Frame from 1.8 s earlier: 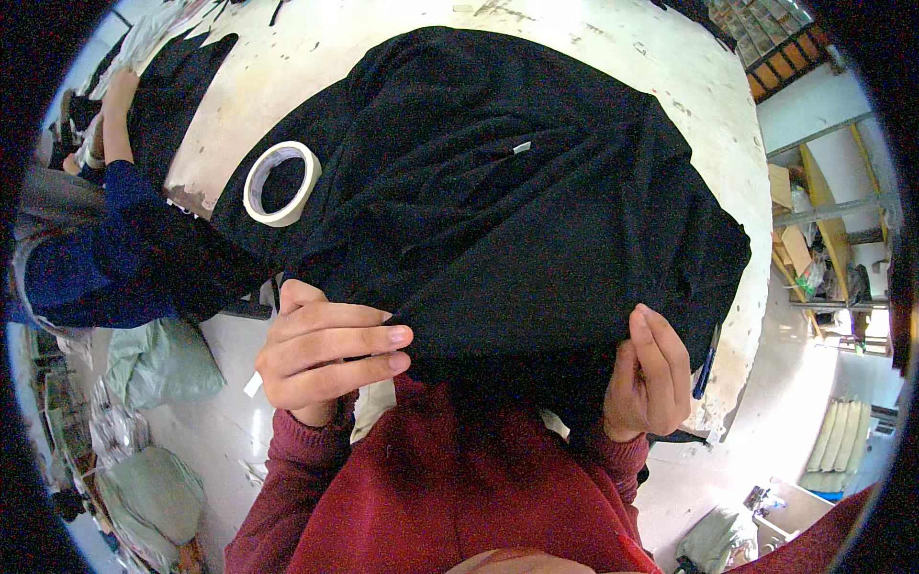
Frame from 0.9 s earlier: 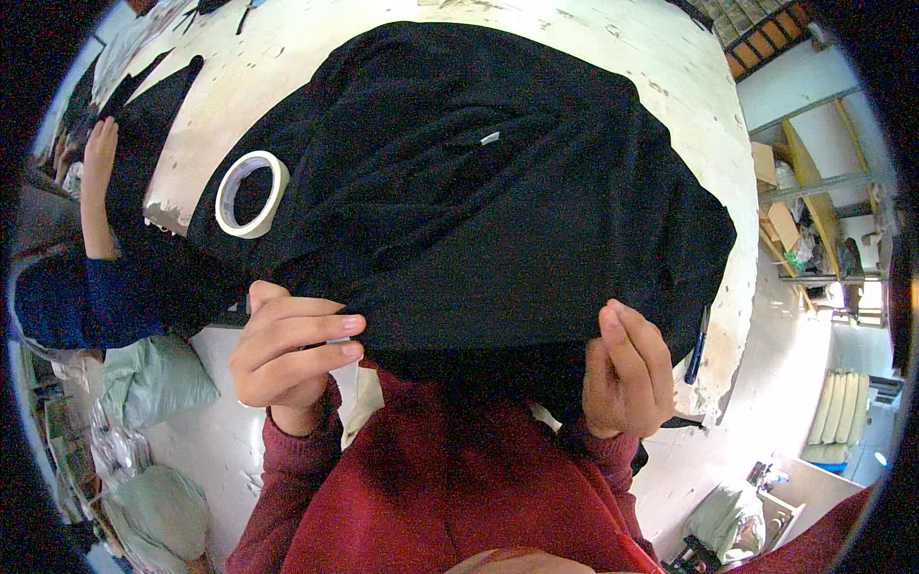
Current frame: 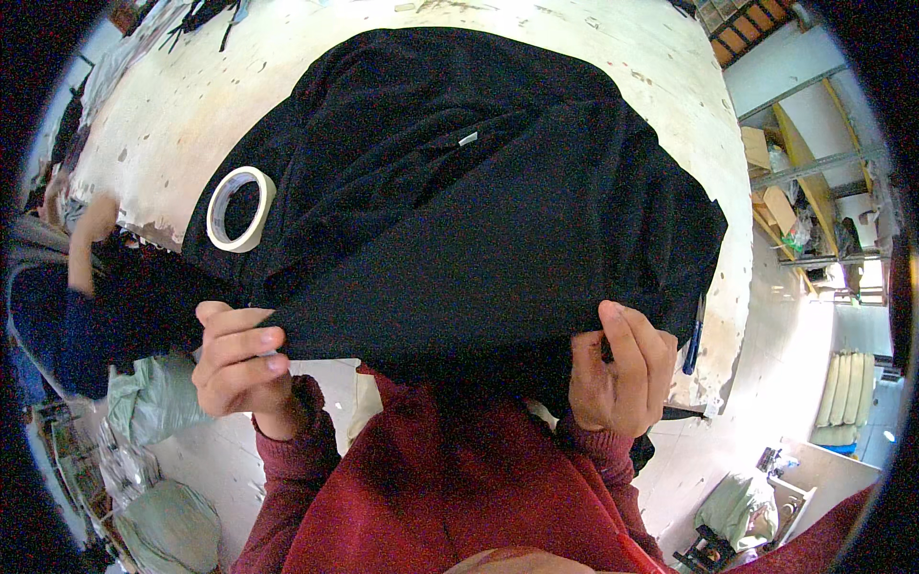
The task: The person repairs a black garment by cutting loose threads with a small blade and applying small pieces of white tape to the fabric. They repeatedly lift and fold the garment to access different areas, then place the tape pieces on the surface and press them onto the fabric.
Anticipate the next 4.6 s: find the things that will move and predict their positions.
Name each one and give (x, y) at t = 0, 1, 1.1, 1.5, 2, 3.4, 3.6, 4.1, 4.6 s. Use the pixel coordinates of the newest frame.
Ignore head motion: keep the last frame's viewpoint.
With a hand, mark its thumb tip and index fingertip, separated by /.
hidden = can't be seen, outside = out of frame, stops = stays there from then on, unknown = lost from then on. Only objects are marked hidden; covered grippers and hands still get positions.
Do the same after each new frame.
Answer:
black garment: (474, 222) (466, 220) (465, 220) (469, 214) (484, 217) (463, 224) (462, 225) (462, 225) (451, 226)
left hand: (281, 363)/(278, 358) (237, 339)/(232, 342) (226, 338)/(226, 340) (479, 325)/(477, 294) (464, 305)/(445, 297) (416, 375)/(433, 358) (419, 368)/(429, 349) (374, 272)/(360, 271) (433, 334)/(431, 307)
right hand: (602, 323)/(604, 308) (589, 325)/(611, 314) (587, 322)/(613, 310) (532, 339)/(541, 317) (599, 328)/(615, 318) (604, 334)/(627, 354) (604, 339)/(627, 360) (608, 342)/(621, 346) (493, 364)/(483, 348)

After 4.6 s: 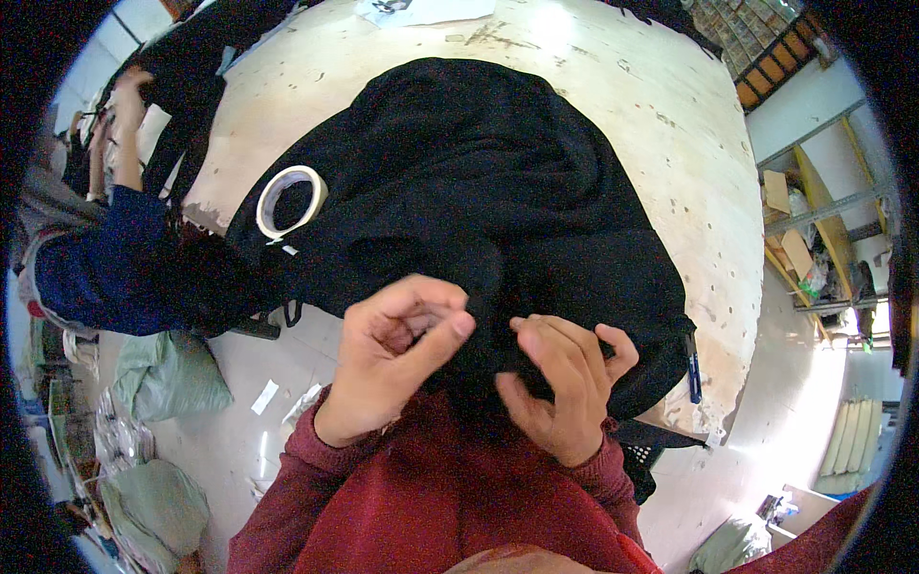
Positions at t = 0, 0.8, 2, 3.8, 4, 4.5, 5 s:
black garment: (488, 237) (452, 265) (470, 257) (467, 263) (464, 259) (485, 247) (483, 248)
left hand: (464, 326)/(465, 303) (388, 362)/(423, 327) (267, 287)/(237, 236) (371, 331)/(352, 283) (364, 336)/(351, 287) (316, 261)/(293, 226) (484, 393)/(506, 383)
right hand: (512, 366)/(505, 346) (535, 380)/(526, 375) (571, 347)/(586, 330) (645, 373)/(651, 358) (649, 372)/(657, 357) (633, 370)/(640, 360) (574, 397)/(579, 394)

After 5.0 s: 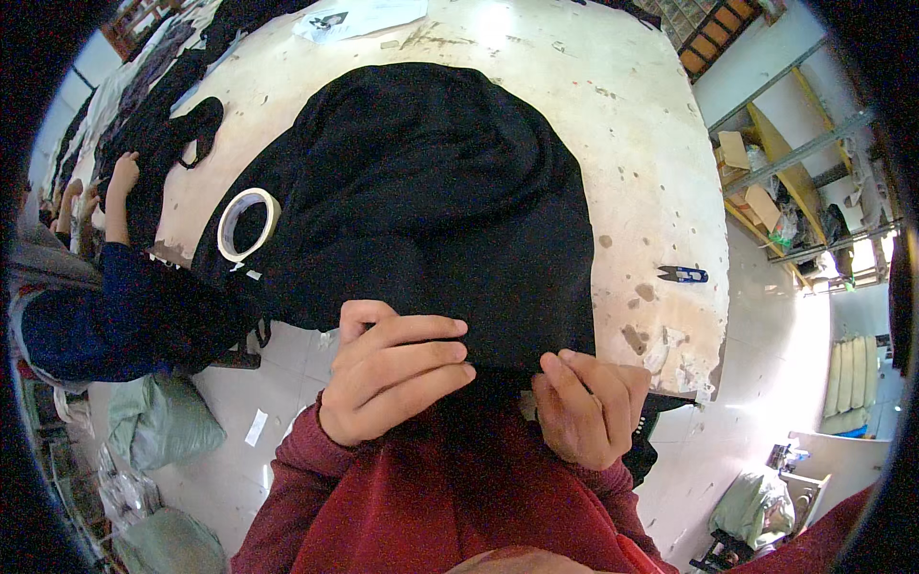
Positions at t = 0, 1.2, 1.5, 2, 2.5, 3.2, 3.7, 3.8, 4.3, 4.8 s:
black garment: (428, 237) (429, 230) (434, 269) (501, 150) (450, 211) (418, 225) (412, 225) (412, 222) (435, 212) (440, 217)
left hand: (451, 378)/(468, 362) (348, 208)/(327, 195) (537, 134)/(577, 137) outside (313, 87)/(338, 63) (347, 303)/(286, 242) (330, 298)/(270, 242) (321, 276)/(264, 231) (487, 337)/(490, 327) (455, 342)/(454, 332)
right hand: (545, 371)/(546, 365) (567, 328)/(587, 297) (546, 276)/(573, 256) (786, 270)/(805, 253) (726, 314)/(739, 302) (696, 324)/(710, 309) (700, 326)/(716, 309) (692, 328)/(711, 315) (526, 366)/(545, 330) (576, 356)/(581, 320)

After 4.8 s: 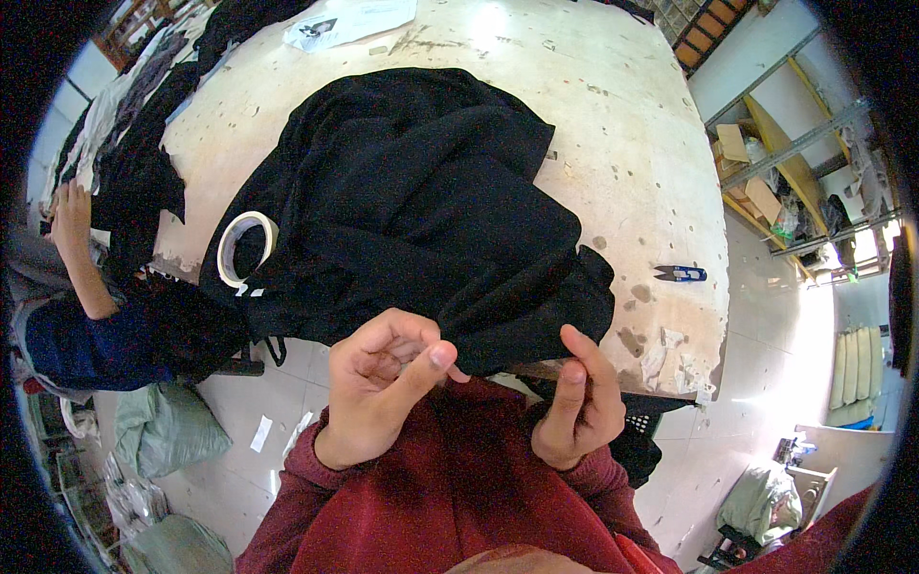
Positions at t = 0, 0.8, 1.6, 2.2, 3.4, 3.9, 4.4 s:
left hand: (441, 352)/(441, 342) (461, 372)/(458, 306) (464, 364)/(461, 328) (473, 359)/(487, 331) (447, 344)/(461, 318) (444, 342)/(446, 301) (428, 329)/(417, 282)
right hand: (566, 363)/(570, 327) (546, 359)/(565, 333) (525, 381)/(547, 360) (521, 367)/(533, 345) (560, 369)/(571, 368) (560, 363)/(566, 360) (586, 339)/(590, 331)

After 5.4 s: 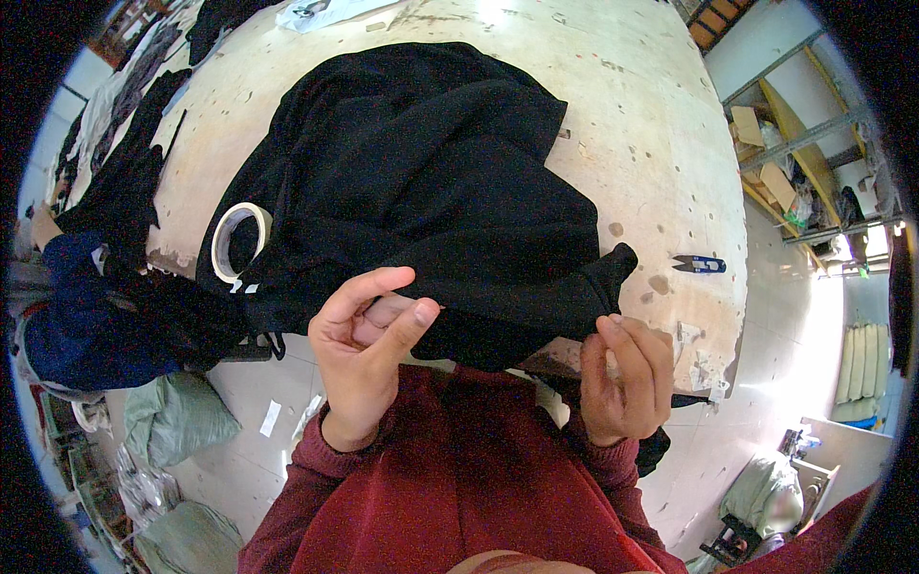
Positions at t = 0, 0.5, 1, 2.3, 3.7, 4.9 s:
black garment: (427, 205) (422, 207) (406, 211) (407, 214) (414, 207) (415, 207)
blue thread snips: (701, 264) (701, 264) (688, 274) (621, 374) (560, 431) (523, 377)
left hand: (423, 315)/(399, 268) (442, 320)/(411, 261) (444, 324)/(418, 258) (443, 327)/(440, 290) (466, 369)/(439, 303) (472, 373)/(407, 288)
right hand: (594, 329)/(604, 321) (613, 324)/(628, 303) (695, 285)/(699, 261) (577, 339)/(605, 320) (540, 374)/(544, 352) (506, 387)/(519, 349)

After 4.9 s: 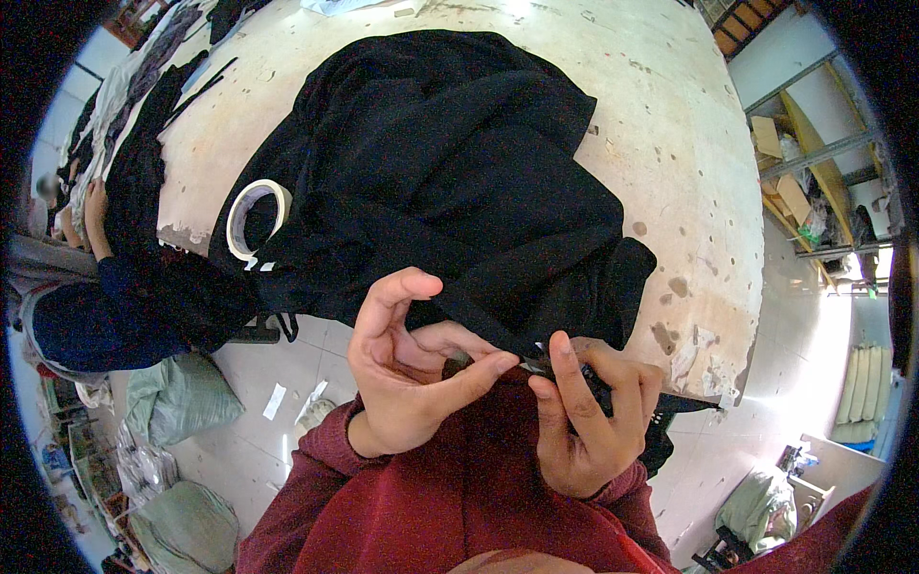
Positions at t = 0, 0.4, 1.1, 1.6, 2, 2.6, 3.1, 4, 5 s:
black garment: (445, 191) (445, 192) (443, 193) (443, 193) (442, 192) (436, 191) (398, 192) (384, 206) (431, 198)
roll of white masking tape: (258, 218) (258, 218) (258, 218) (258, 218) (258, 218) (258, 218) (258, 218) (297, 133) (533, 319)
blue thread snips: (553, 369) (553, 368) (580, 395) (573, 410) (613, 381) (677, 289) hidden hidden (681, 320)
left hand: (493, 364)/(433, 273) (497, 367)/(436, 273) (490, 365)/(442, 257) (469, 339)/(423, 257) (473, 337)/(422, 248) (459, 319)/(411, 241) (478, 324)/(444, 270) (466, 329)/(463, 285) (496, 338)/(500, 306)
right hand: (527, 380)/(544, 341) (525, 381)/(544, 339) (526, 363)/(553, 321) (535, 360)/(543, 330) (563, 342)/(580, 309) (667, 287)/(685, 267) (595, 215)/(595, 173) (347, 98)/(338, 91) (559, 345)/(580, 308)

